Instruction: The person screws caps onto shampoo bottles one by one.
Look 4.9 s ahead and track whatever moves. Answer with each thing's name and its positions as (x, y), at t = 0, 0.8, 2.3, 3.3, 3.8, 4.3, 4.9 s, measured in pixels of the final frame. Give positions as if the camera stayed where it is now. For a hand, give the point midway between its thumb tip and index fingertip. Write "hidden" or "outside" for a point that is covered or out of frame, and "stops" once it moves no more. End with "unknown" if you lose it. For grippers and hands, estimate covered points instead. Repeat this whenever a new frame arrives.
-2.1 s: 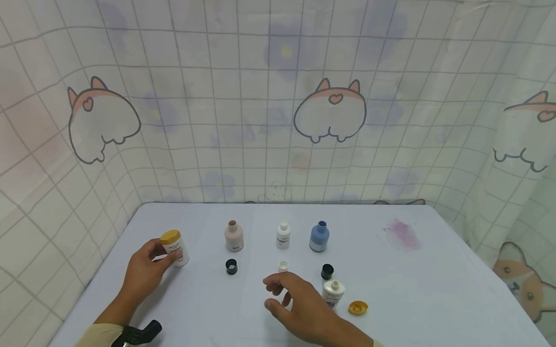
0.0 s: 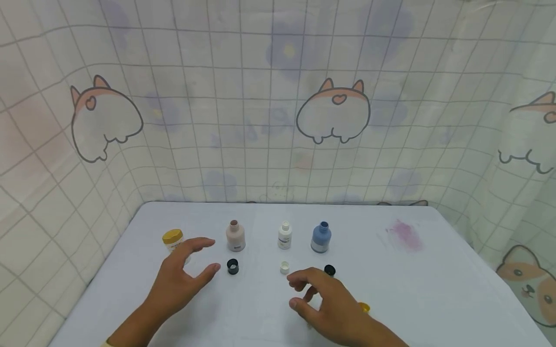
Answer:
left hand: (219, 252) (263, 285) (293, 295) (308, 294) (315, 296) (321, 296) (325, 297)
right hand: (287, 286) (304, 279) (334, 278) (348, 282) (350, 287) (351, 296) (351, 303)

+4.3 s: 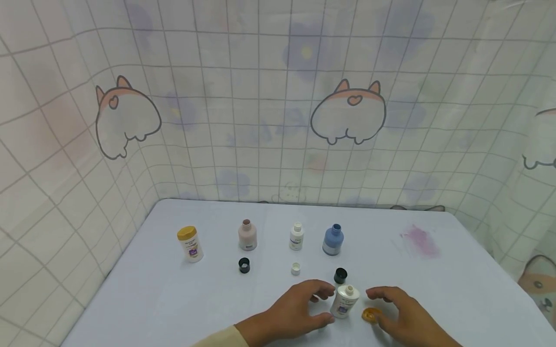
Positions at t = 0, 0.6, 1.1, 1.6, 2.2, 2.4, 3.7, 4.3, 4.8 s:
yellow bottle cap: (370, 315) (370, 315) (372, 314) (373, 304) (372, 295) (370, 293) (368, 289) (363, 288) (358, 287)
right hand: (363, 301) (363, 307) (364, 308) (363, 301) (362, 292) (361, 289) (365, 284) (360, 284) (353, 282)

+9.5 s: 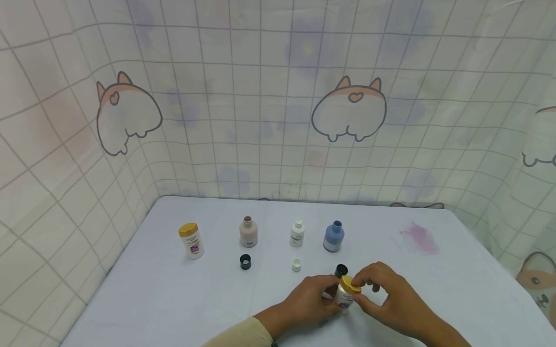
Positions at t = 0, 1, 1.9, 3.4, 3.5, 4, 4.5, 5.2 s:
right hand: (350, 286) (348, 286) (352, 275) (346, 278) stops

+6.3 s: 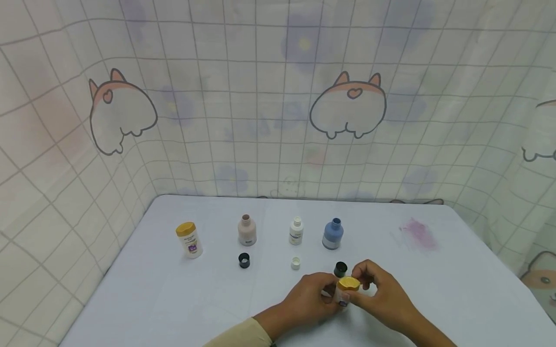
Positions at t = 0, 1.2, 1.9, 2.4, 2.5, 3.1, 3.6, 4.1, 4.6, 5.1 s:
white shampoo bottle: (344, 296) (326, 288) (305, 274) (287, 270) (284, 268) (265, 265) (241, 258) (219, 256) (207, 255) (199, 252)
yellow bottle cap: (348, 283) (328, 275) (307, 260) (288, 256) (284, 255) (263, 251) (238, 244) (215, 243) (202, 242) (195, 240)
left hand: (340, 293) (323, 288) (304, 273) (287, 269) (284, 268) (265, 265) (245, 259) (224, 257) (212, 254) (205, 252)

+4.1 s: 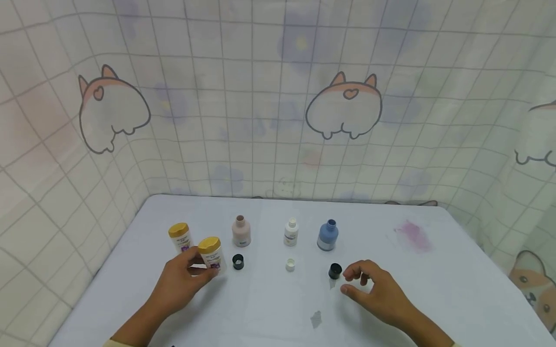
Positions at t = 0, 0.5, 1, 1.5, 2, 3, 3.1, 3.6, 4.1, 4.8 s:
white shampoo bottle: (213, 257) (201, 256) (192, 254) (187, 255) (184, 258) (182, 261) stops
yellow bottle cap: (208, 245) (196, 243) (188, 242) (182, 243) (179, 244) stops
left hand: (218, 259) (206, 256) (198, 253) (192, 255) (188, 256) (185, 258) (185, 259) (180, 251) (177, 241) (185, 231)

